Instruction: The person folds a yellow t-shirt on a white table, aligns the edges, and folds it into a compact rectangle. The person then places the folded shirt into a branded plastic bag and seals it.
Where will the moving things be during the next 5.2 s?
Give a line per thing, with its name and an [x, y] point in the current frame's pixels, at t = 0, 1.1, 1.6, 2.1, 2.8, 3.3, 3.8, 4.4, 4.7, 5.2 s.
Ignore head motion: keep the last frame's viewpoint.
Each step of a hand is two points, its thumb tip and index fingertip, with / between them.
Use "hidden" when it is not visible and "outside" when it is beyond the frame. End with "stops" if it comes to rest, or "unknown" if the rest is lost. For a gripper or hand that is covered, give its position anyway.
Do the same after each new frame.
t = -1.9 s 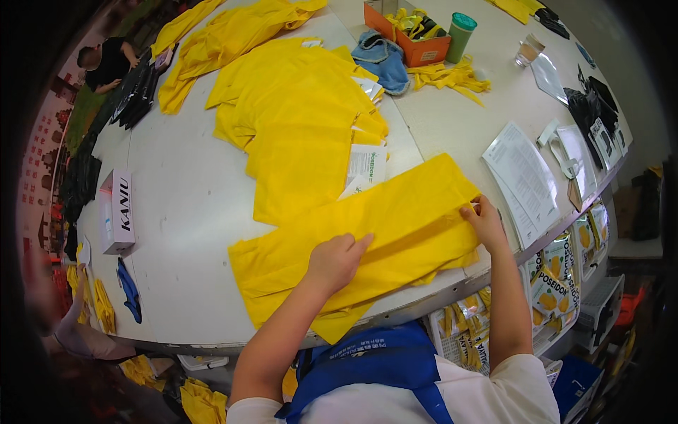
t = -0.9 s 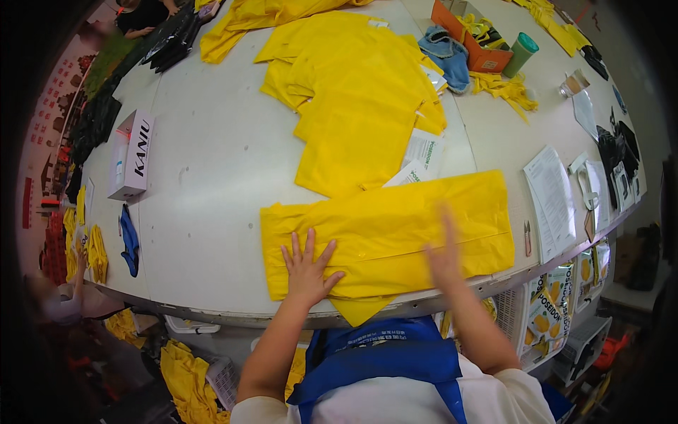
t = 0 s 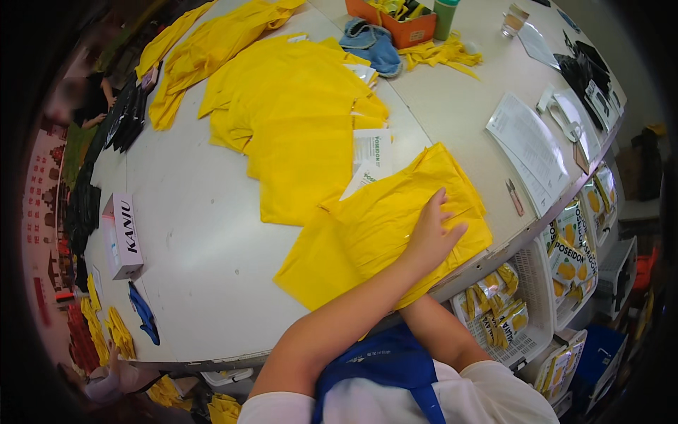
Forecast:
yellow folded garment: [411, 220] [409, 224] [395, 226] [397, 230] [423, 228] [383, 221] [371, 320] [368, 212] [381, 224] [324, 237]
yellow fabric pouch: [320, 265] [320, 265] [320, 265] [320, 265] [320, 265] [279, 279] [268, 284] [277, 280] [264, 289] [262, 297]
white printed leaflet: [362, 180] [362, 180] [362, 180] [362, 180] [362, 180] [367, 286] [340, 265] [357, 267] [338, 295] [334, 321]
left hand: [449, 235]/[435, 198] [359, 280]/[352, 250] [384, 265]/[369, 250] [392, 263]/[401, 259] [433, 269]/[435, 257] [353, 302]/[355, 288] [344, 327]/[334, 282] [375, 297]/[363, 273] [347, 321]/[344, 302] [357, 328]/[337, 310]
right hand: [360, 236]/[347, 225] [453, 222]/[470, 204] [451, 235]/[479, 196] [429, 219]/[415, 211] [437, 281]/[436, 235] [431, 248]/[425, 207] [430, 328]/[396, 288] [392, 229]/[384, 196] [401, 239]/[392, 208] [342, 251]/[331, 233]

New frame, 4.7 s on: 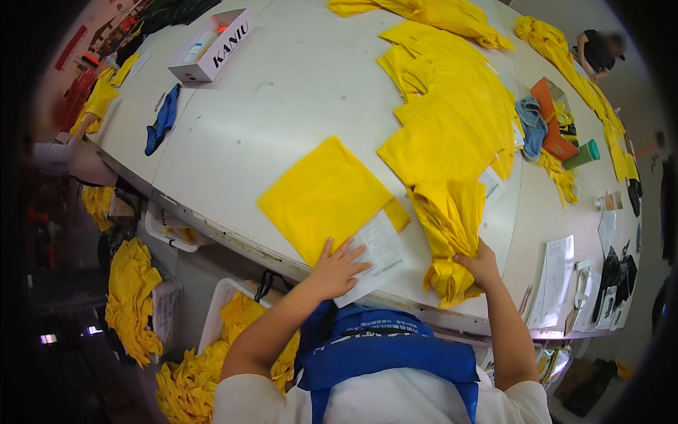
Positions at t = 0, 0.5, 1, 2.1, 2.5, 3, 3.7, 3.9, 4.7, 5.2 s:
yellow folded garment: [450, 235] [401, 207] [410, 210] [417, 222] [423, 223] [398, 248] [391, 254] [396, 277] [406, 241] [387, 267]
yellow fabric pouch: [326, 199] [320, 204] [330, 191] [342, 184] [336, 183] [339, 168] [323, 186] [365, 190] [418, 162] [379, 201]
white printed leaflet: [372, 257] [351, 273] [341, 255] [357, 245] [357, 245] hidden hidden hidden hidden hidden
left hand: [356, 282]/[370, 266] [360, 294]/[361, 267] [362, 265]/[351, 238] [347, 241]/[350, 228] [334, 234]/[340, 226] [323, 235]/[332, 220] [374, 217]/[375, 205] [398, 253]/[406, 243] [374, 245]/[375, 238] [348, 225]/[378, 231]
right hand: [457, 257]/[465, 232] [409, 228]/[405, 209] [417, 229]/[411, 211] [425, 243]/[420, 222] [439, 258]/[436, 227] [424, 272]/[428, 237] [393, 270]/[397, 238] [397, 257]/[403, 244] [423, 219]/[432, 200] [409, 228]/[413, 216]

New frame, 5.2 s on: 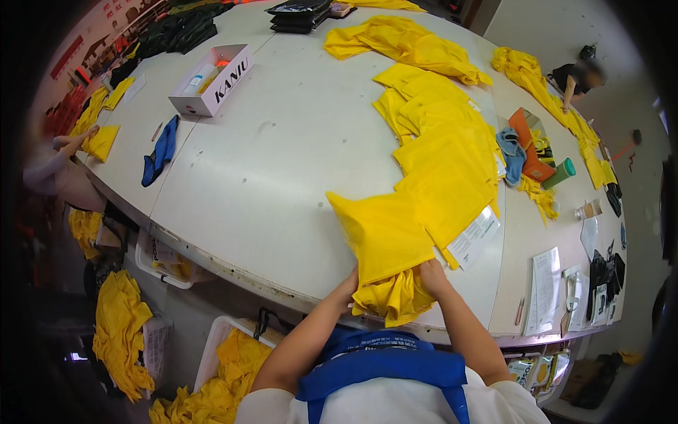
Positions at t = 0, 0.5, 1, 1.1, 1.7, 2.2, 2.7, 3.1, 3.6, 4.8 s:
yellow folded garment: [394, 295] [390, 309] [385, 310] [389, 308] [372, 309] [368, 308] [369, 302] [367, 309] [301, 273] [373, 294]
yellow fabric pouch: [386, 235] [385, 246] [375, 246] [380, 246] [368, 244] [369, 245] [368, 239] [366, 246] [356, 242] [400, 302]
left hand: [358, 259]/[383, 263] [376, 289]/[391, 287] [370, 307]/[372, 285] [363, 308]/[363, 282] [356, 305]/[361, 292] [345, 299]/[350, 295] [348, 301]/[337, 297] [349, 301]/[341, 285] [293, 241]/[303, 226] [363, 290]/[368, 283]
right hand: [412, 258]/[414, 247] [378, 261]/[379, 244] [365, 249]/[364, 235] [373, 245]/[372, 232] [340, 254]/[343, 238] [355, 243]/[358, 229] [355, 238]/[358, 225] [349, 242]/[353, 229] [310, 318]/[312, 306] [394, 283]/[388, 262]

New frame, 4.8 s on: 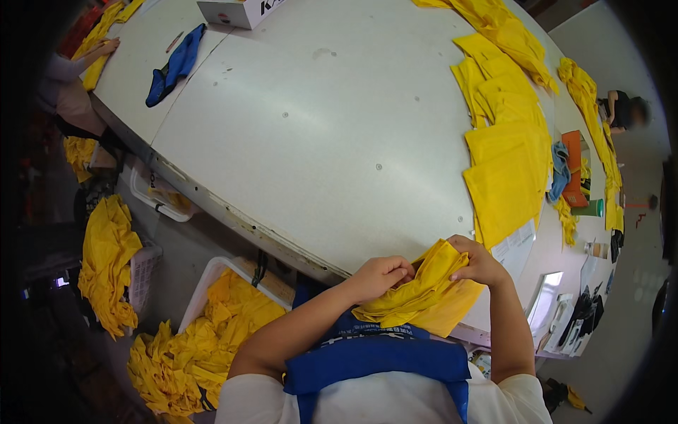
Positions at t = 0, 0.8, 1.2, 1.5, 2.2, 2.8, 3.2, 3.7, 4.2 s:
yellow folded garment: [418, 286] [419, 282] [411, 278] [411, 281] [407, 274] [400, 282] [397, 279] [384, 293] [375, 273]
yellow fabric pouch: [445, 302] [446, 304] [446, 302] [445, 305] [445, 302] [438, 304] [436, 298] [426, 288] [422, 275]
left hand: [407, 278]/[412, 271] [422, 260]/[426, 255] [410, 269]/[410, 266] [409, 276]/[405, 266] [406, 246]/[411, 250] [401, 242]/[400, 240] [398, 239]/[396, 233] [404, 251]/[402, 251] [357, 256]/[360, 254]
right hand: [446, 283]/[442, 256] [446, 282]/[442, 252] [441, 273]/[438, 250] [439, 275]/[439, 252] [438, 239]/[432, 222] [424, 258]/[424, 247] [422, 250]/[424, 240] [406, 240]/[420, 228] [417, 252]/[432, 229]

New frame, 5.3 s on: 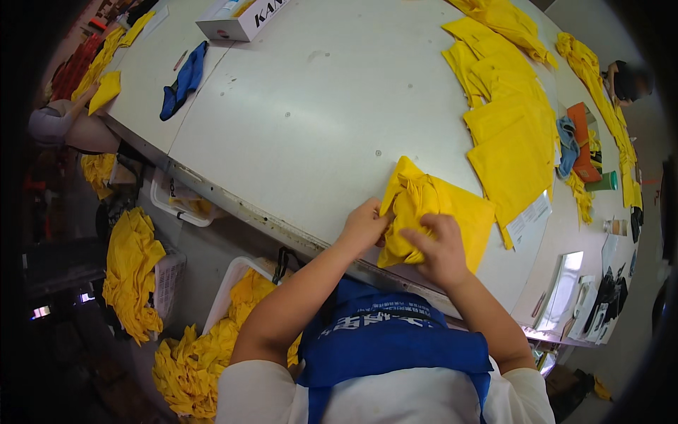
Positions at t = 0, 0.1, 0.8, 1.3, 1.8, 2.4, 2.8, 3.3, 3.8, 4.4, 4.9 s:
yellow folded garment: [413, 212] [412, 214] [411, 212] [402, 215] [394, 214] [394, 212] [390, 240] [400, 250] [399, 260] [402, 249] [404, 240]
yellow fabric pouch: [445, 220] [443, 220] [444, 224] [436, 223] [429, 221] [425, 223] [422, 240] [429, 245] [434, 249] [438, 241] [439, 243]
left hand: [385, 218]/[385, 214] [381, 214]/[381, 211] [380, 238]/[372, 222] [373, 241]/[363, 231] [373, 237]/[364, 225] [367, 244]/[359, 225] [370, 224]/[367, 218] [384, 225]/[380, 223] [392, 234]/[388, 229] [410, 242]/[404, 237] [390, 242]/[388, 229]
right hand: [416, 254]/[405, 231] [425, 244]/[422, 217] [412, 249]/[409, 234] [390, 261]/[384, 248] [388, 261]/[378, 246] [383, 254]/[380, 243] [389, 214]/[400, 169] [395, 220]/[408, 174] [394, 220]/[403, 182] [402, 250]/[400, 235] [406, 282]/[409, 263]

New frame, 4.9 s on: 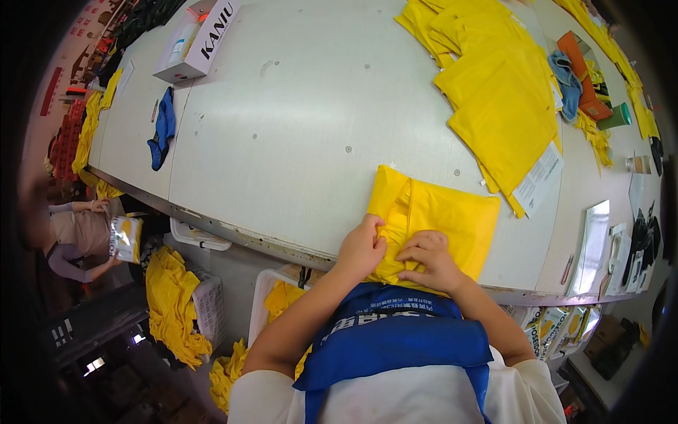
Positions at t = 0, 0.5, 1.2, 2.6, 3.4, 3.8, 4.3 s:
yellow fabric pouch: [434, 229] [429, 229] [443, 233] [447, 237] [443, 231] [439, 238] [443, 250]
left hand: [382, 237]/[378, 225] [372, 244]/[366, 235] [416, 247]/[411, 236] [401, 241]/[397, 231] [396, 226]/[391, 219] [405, 219]/[400, 211] [411, 240]/[394, 215]
right hand: [405, 277]/[404, 258] [387, 261]/[392, 256] [430, 249]/[434, 231] [409, 267]/[411, 260] [422, 230]/[427, 222] [445, 204]/[455, 194] [422, 256]/[428, 243]

